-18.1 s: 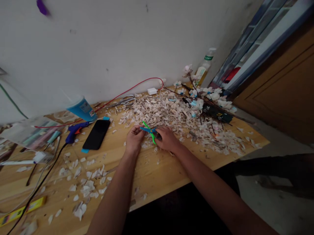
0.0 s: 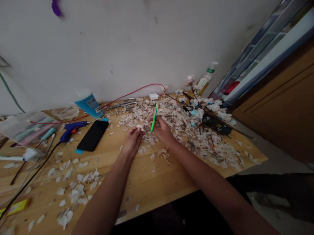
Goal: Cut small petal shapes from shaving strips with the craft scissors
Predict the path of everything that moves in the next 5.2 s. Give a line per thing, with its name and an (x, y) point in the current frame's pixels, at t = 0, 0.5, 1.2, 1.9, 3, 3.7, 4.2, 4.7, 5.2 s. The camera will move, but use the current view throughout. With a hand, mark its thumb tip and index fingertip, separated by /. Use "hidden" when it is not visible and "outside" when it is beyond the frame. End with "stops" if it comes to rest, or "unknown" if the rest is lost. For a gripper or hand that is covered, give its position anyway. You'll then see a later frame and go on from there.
blue and green craft scissors: (155, 118) (153, 120) (151, 122) (151, 123) (144, 130) stops
small pale shaving piece: (139, 127) (143, 127) (142, 128) (143, 126) (132, 127) (130, 128) (129, 123) (130, 128) (133, 127)
left hand: (141, 130)/(137, 128) (144, 130)/(141, 129) (143, 128)/(140, 127) (143, 128)/(141, 127) (135, 126)/(133, 126) (132, 125)/(128, 127) (132, 124)/(131, 125) (134, 126)/(131, 128) (138, 126)/(135, 128)
right hand: (150, 127)/(151, 120) (146, 129)/(146, 122) (146, 130)/(146, 124) (145, 130)/(147, 126) (149, 135)/(147, 131) (148, 136)/(149, 128) (148, 138)/(148, 129) (147, 139)/(148, 134) (146, 139)/(147, 135)

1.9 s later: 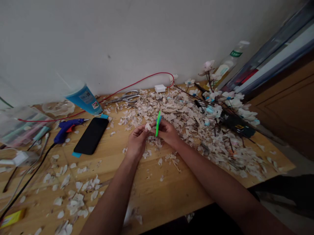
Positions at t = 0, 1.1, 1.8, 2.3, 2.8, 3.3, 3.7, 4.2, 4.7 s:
blue and green craft scissors: (158, 122) (149, 129) (150, 129) (149, 131) stops
small pale shaving piece: (148, 127) (136, 127) (133, 128) (132, 123) (134, 129) (136, 127) stops
left hand: (149, 130)/(146, 127) (139, 127)/(136, 126) (135, 125)/(130, 127) (136, 124)/(134, 125) (138, 127)/(134, 128) (142, 127)/(139, 128) (141, 127)/(139, 128) (141, 127)/(137, 128) (143, 128)/(137, 126)
right hand: (151, 131)/(153, 126) (155, 136)/(153, 131) (154, 137)/(155, 127) (154, 138)/(154, 128) (153, 140)/(154, 133) (152, 140)/(153, 135) (151, 140)/(153, 136) (155, 136)/(154, 134) (154, 138)/(154, 134)

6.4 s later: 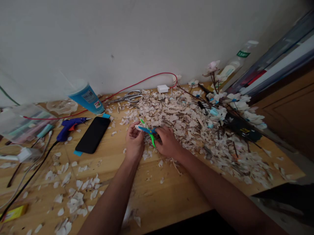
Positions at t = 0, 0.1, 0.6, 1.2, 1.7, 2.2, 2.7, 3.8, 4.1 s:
left hand: (146, 129)/(139, 124) (144, 129)/(139, 125) (145, 129)/(142, 128) (146, 129)/(145, 130) (147, 131)/(147, 130) (146, 128)/(145, 128) stops

